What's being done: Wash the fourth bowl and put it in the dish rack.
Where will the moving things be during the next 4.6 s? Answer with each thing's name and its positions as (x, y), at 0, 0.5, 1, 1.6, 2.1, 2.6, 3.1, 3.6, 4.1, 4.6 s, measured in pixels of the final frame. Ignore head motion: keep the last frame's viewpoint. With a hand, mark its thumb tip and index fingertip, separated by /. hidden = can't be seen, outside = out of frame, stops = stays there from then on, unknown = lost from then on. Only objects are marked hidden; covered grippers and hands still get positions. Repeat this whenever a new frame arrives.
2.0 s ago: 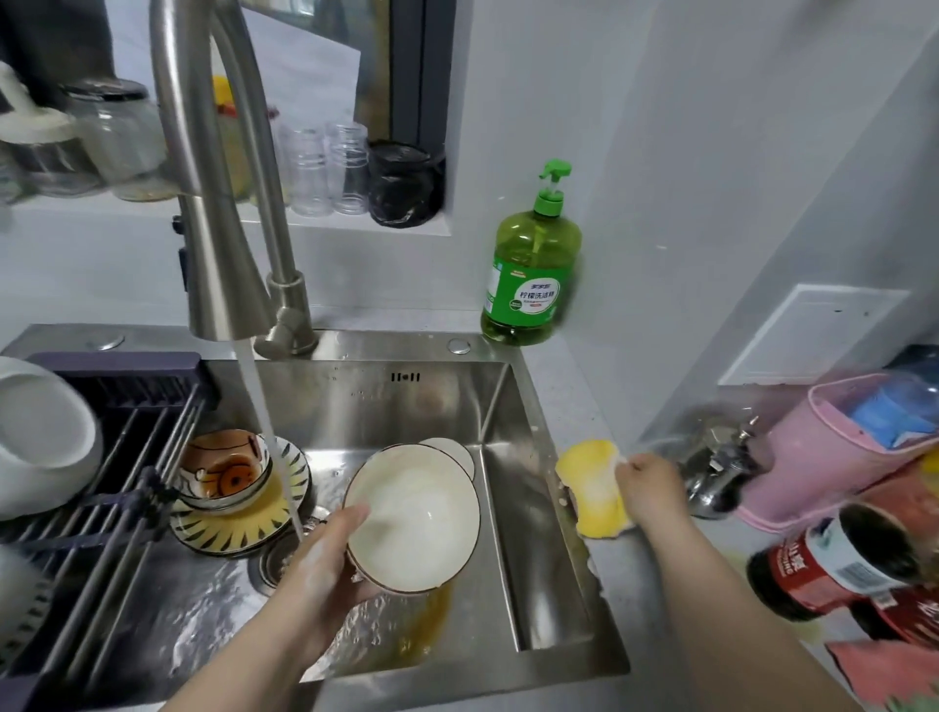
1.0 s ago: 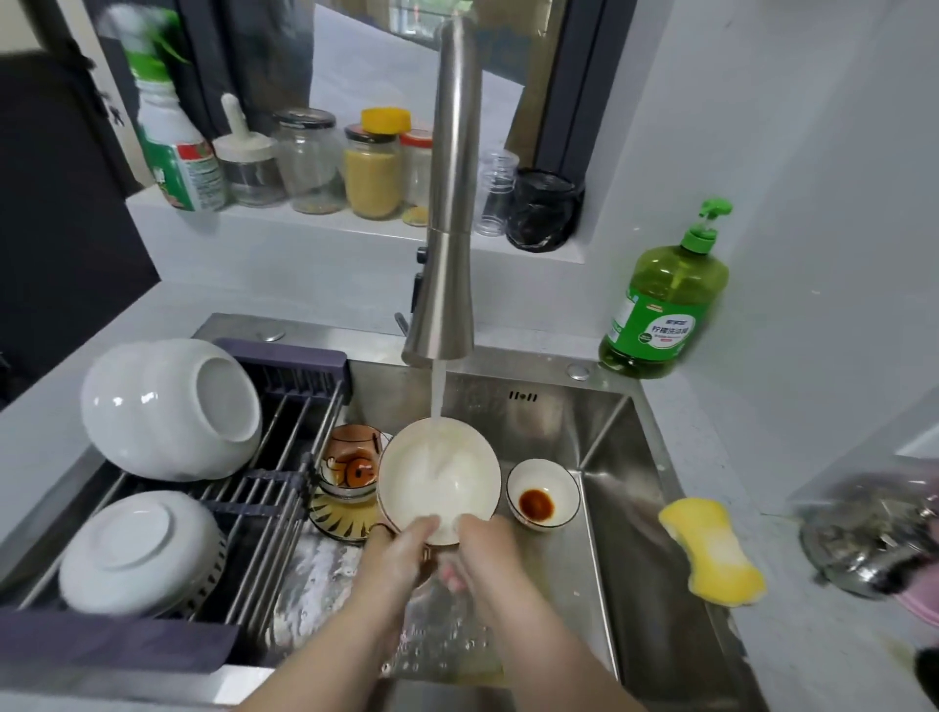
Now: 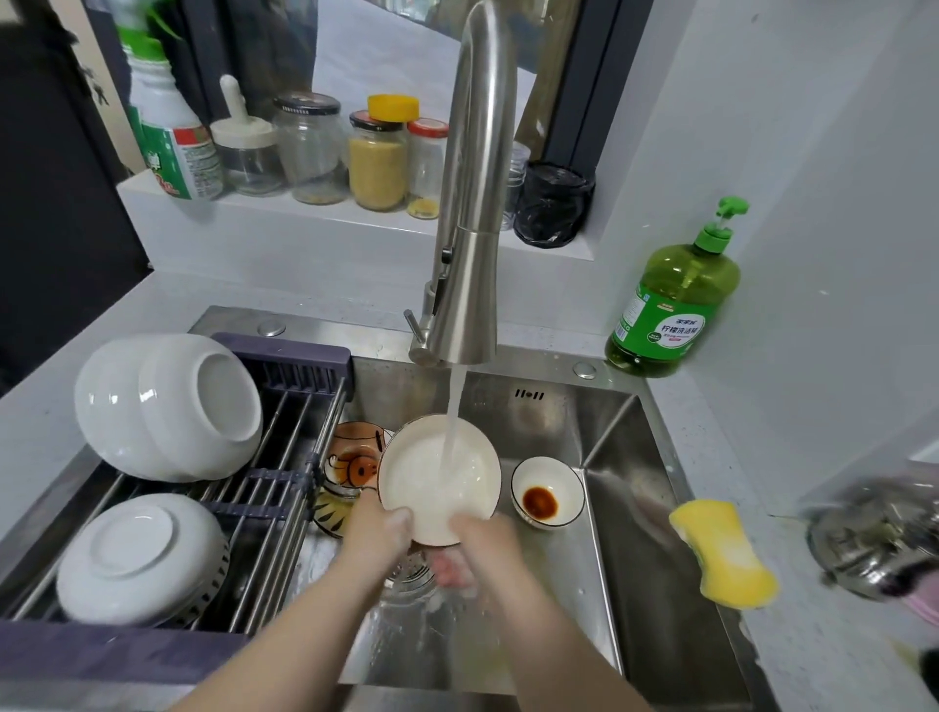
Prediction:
white bowl with blue stripes: (439, 479) (445, 505) (448, 475) (448, 501) (444, 494) (447, 486) (441, 481) (432, 480) (439, 484) (439, 459)
left hand: (414, 514)/(415, 488) (406, 509)/(412, 485) (400, 498)/(414, 466) (406, 512)/(418, 469) (415, 507)/(426, 475) (406, 487)/(426, 456) (398, 471)/(421, 444) (405, 489)/(403, 481) (422, 497)/(416, 451) (424, 478)/(423, 479)
right hand: (455, 530)/(441, 525) (497, 506)/(475, 473) (499, 485)/(481, 464) (490, 523)/(475, 490) (487, 517)/(477, 482) (507, 491)/(488, 476) (492, 485)/(470, 468) (421, 536)/(446, 472) (403, 514)/(391, 501) (410, 493)/(403, 477)

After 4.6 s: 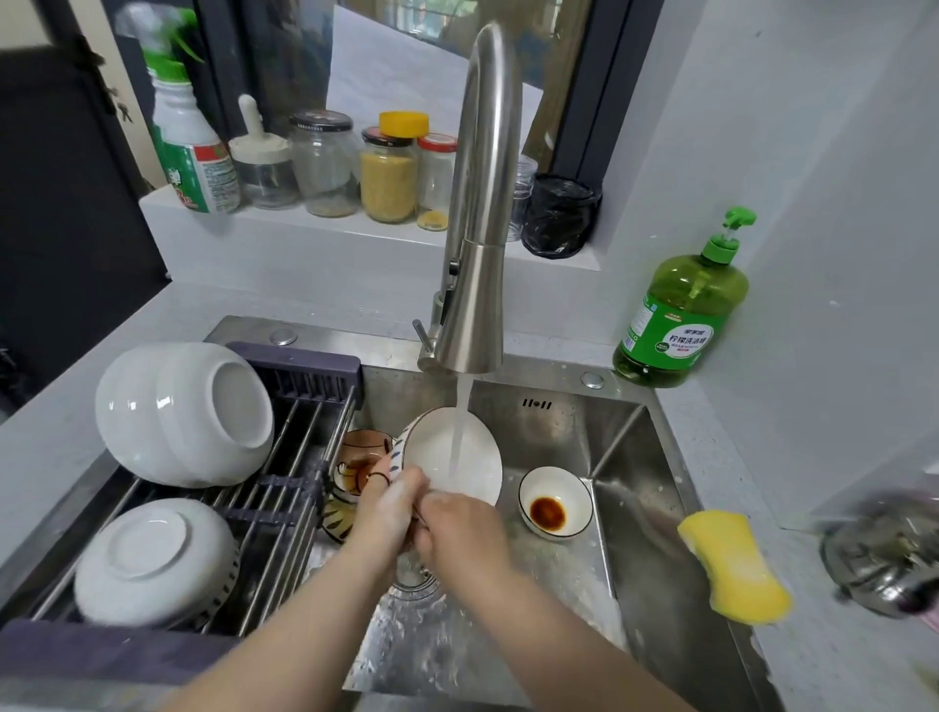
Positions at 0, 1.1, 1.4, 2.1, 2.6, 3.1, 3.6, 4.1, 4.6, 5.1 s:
white bowl with blue stripes: (446, 467) (455, 473) (478, 487) (484, 488) (480, 472) (475, 454) (453, 511) (451, 482) (434, 434) (432, 435)
left hand: (431, 485)/(430, 487) (426, 480)/(443, 477) (476, 462)/(469, 468) (463, 409)/(482, 424) (454, 422)/(474, 436) (464, 443)/(431, 409) (485, 433)/(493, 458) (433, 383)/(445, 430) (388, 427)/(391, 422) (375, 425)/(394, 429)
right hand: (417, 500)/(410, 485) (409, 552)/(414, 536) (447, 513)/(443, 505) (472, 467)/(470, 468) (503, 454)/(480, 448) (477, 435)/(455, 432) (441, 482)/(447, 483) (437, 385)/(434, 399) (483, 400)/(467, 401) (417, 433)/(495, 403)

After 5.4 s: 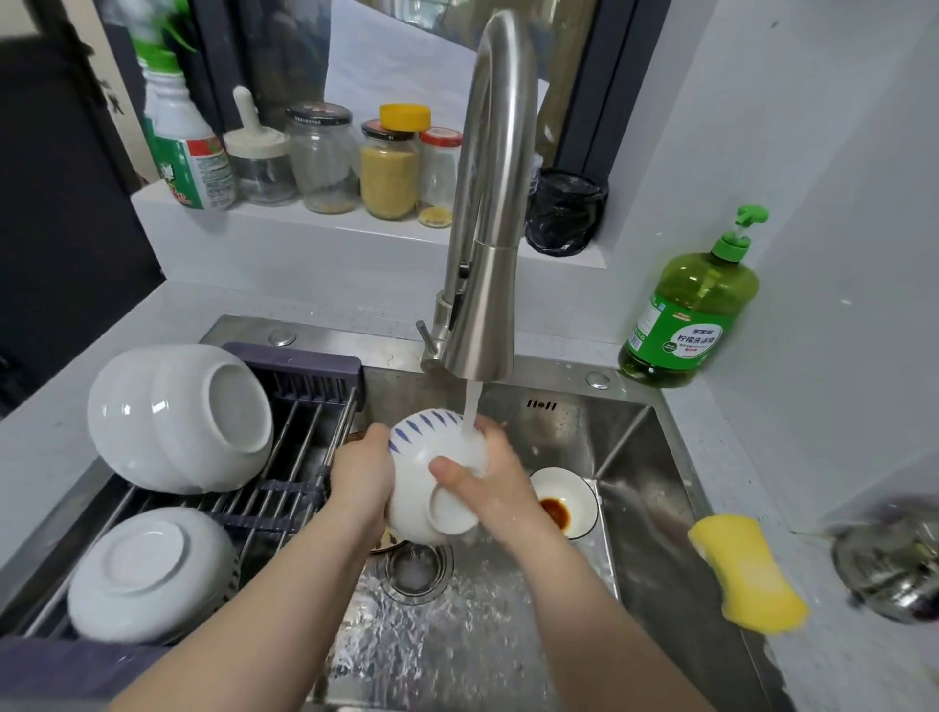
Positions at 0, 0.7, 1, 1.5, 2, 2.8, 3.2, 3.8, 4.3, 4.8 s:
white bowl with blue stripes: (436, 474) (436, 468) (436, 480) (432, 493) (458, 524) (435, 497) (444, 515) (420, 527) (397, 520) (361, 527)
left hand: (383, 434)/(402, 449) (378, 448)/(394, 447) (387, 460)/(391, 458) (383, 475)/(387, 474) (444, 466)/(423, 527) (416, 503)/(409, 491) (409, 508)/(411, 509) (381, 534)/(399, 528) (370, 514)/(372, 470) (344, 542)/(342, 477)
right hand: (424, 463)/(452, 407) (425, 464)/(486, 437) (441, 468)/(467, 442) (433, 495)/(461, 452) (482, 465)/(438, 496) (460, 488)/(486, 448) (429, 580)/(412, 515) (432, 584)/(411, 558) (391, 580)/(368, 546) (388, 501)/(367, 520)

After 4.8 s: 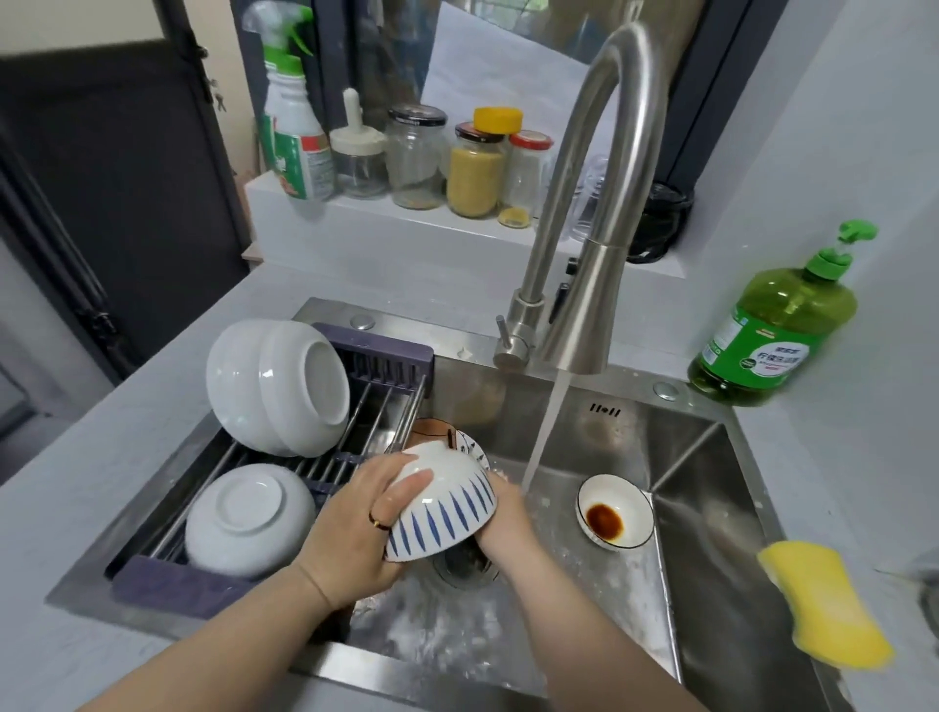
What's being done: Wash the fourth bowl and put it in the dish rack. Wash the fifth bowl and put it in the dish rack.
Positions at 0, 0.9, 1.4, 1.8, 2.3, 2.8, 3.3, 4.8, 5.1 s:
white bowl with blue stripes: (437, 502) (213, 471) (255, 505) (254, 503) (256, 502) (268, 512) stops
white ribbed bowl with dark rim: (615, 512) (615, 512) (615, 512) (615, 512) (615, 512) (615, 512) (614, 510) (643, 549) (638, 538)
left hand: (434, 509)/(434, 451) (174, 535)/(143, 414) (239, 560)/(216, 453) (257, 571)/(228, 468) (261, 543)/(240, 470) (430, 496)/(414, 440) (431, 519)/(420, 464) (628, 603)/(655, 517) (635, 595)/(644, 507)
right hand: (462, 482)/(445, 496) (239, 444)/(243, 411) (281, 500)/(273, 440) (251, 545)/(253, 452) (229, 538)/(261, 446) (512, 528)/(505, 510) (611, 532)/(612, 548) (708, 556)/(680, 505) (707, 550)/(724, 500)

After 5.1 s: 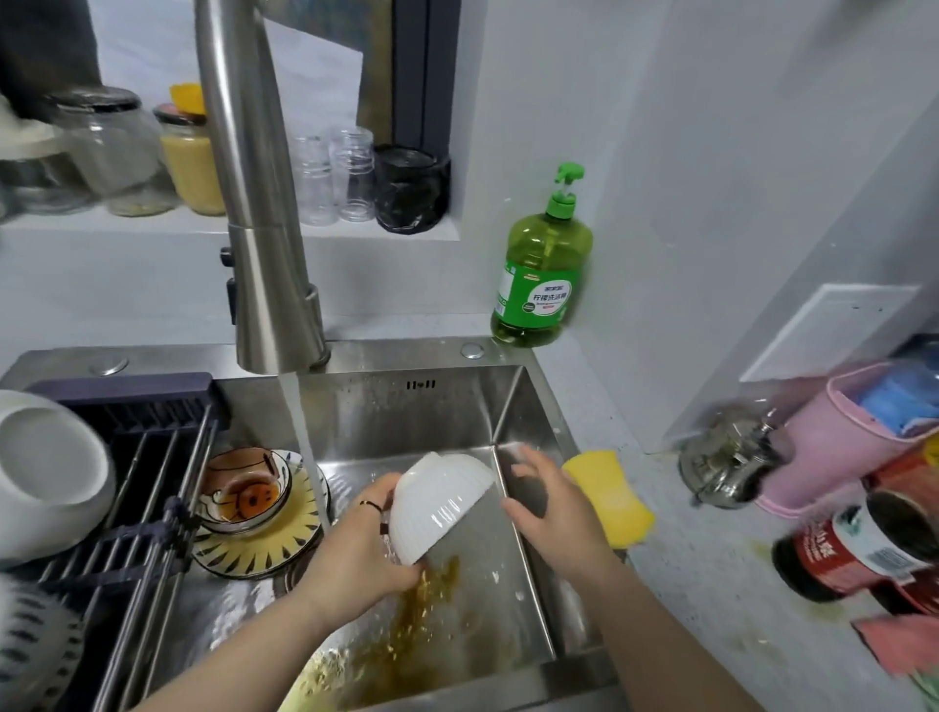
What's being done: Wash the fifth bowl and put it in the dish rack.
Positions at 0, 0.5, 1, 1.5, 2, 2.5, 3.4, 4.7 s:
white ribbed bowl with dark rim: (439, 505) (412, 502) (419, 550) (413, 542) (417, 528) (391, 516) (383, 521) (383, 505)
yellow sponge: (609, 498) (598, 498) (402, 523) (407, 517) (405, 510) (374, 491) (364, 519) (414, 495)
left hand: (439, 564)/(428, 476) (382, 520)/(395, 524) (405, 563)/(419, 552) (402, 555)/(401, 550) (400, 541)/(405, 554) (352, 533)/(381, 539) (352, 532)/(369, 546) (418, 548)/(366, 501)
right hand: (500, 492)/(511, 441) (596, 489)/(620, 490) (403, 637)/(408, 536) (391, 539)/(380, 505) (407, 517)/(391, 490) (347, 542)/(354, 466) (370, 535)/(333, 484) (377, 469)/(364, 466)

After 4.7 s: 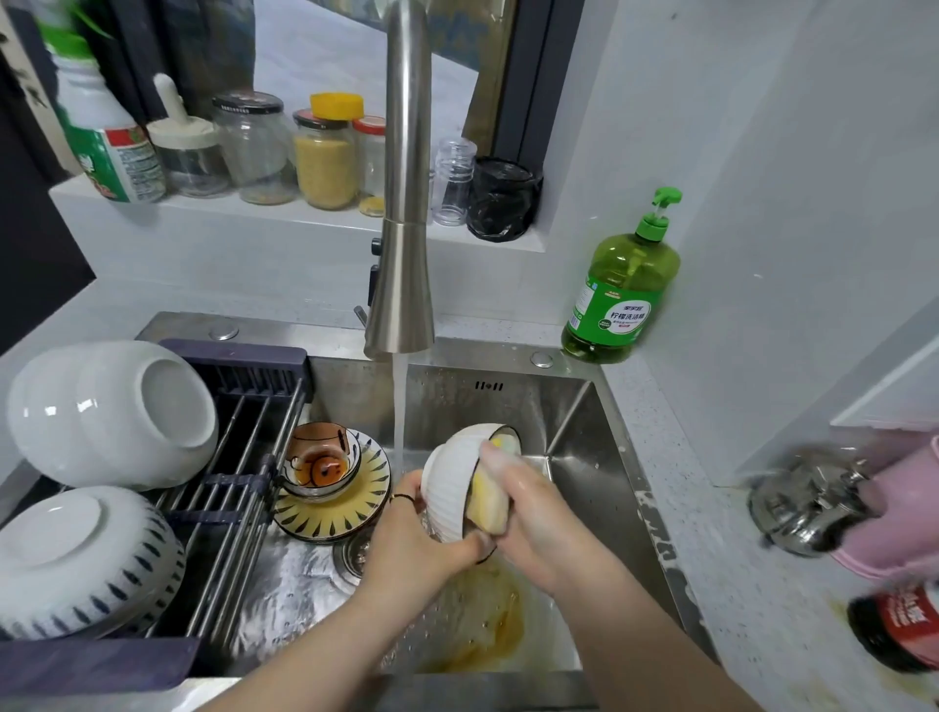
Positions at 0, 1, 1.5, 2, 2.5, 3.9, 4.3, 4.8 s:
white ribbed bowl with dark rim: (468, 487) (489, 536) (470, 516) (482, 513) (491, 479) (492, 540) (512, 561) (507, 486)
yellow sponge: (491, 484) (551, 480) (470, 473) (519, 455) (548, 485) (493, 469) (510, 475) (560, 496)
left hand: (494, 534)/(454, 481) (479, 495)/(492, 496) (446, 460)/(448, 479) (448, 447)/(460, 469) (446, 433)/(468, 447) (470, 471)/(487, 491) (498, 490)/(525, 504) (470, 457)/(510, 455)
right hand: (463, 454)/(448, 450) (507, 485)/(484, 451) (464, 466)/(458, 436) (503, 451)/(494, 456) (520, 488)/(535, 447) (502, 488)/(486, 433) (508, 480)/(497, 446) (544, 512)/(562, 470)

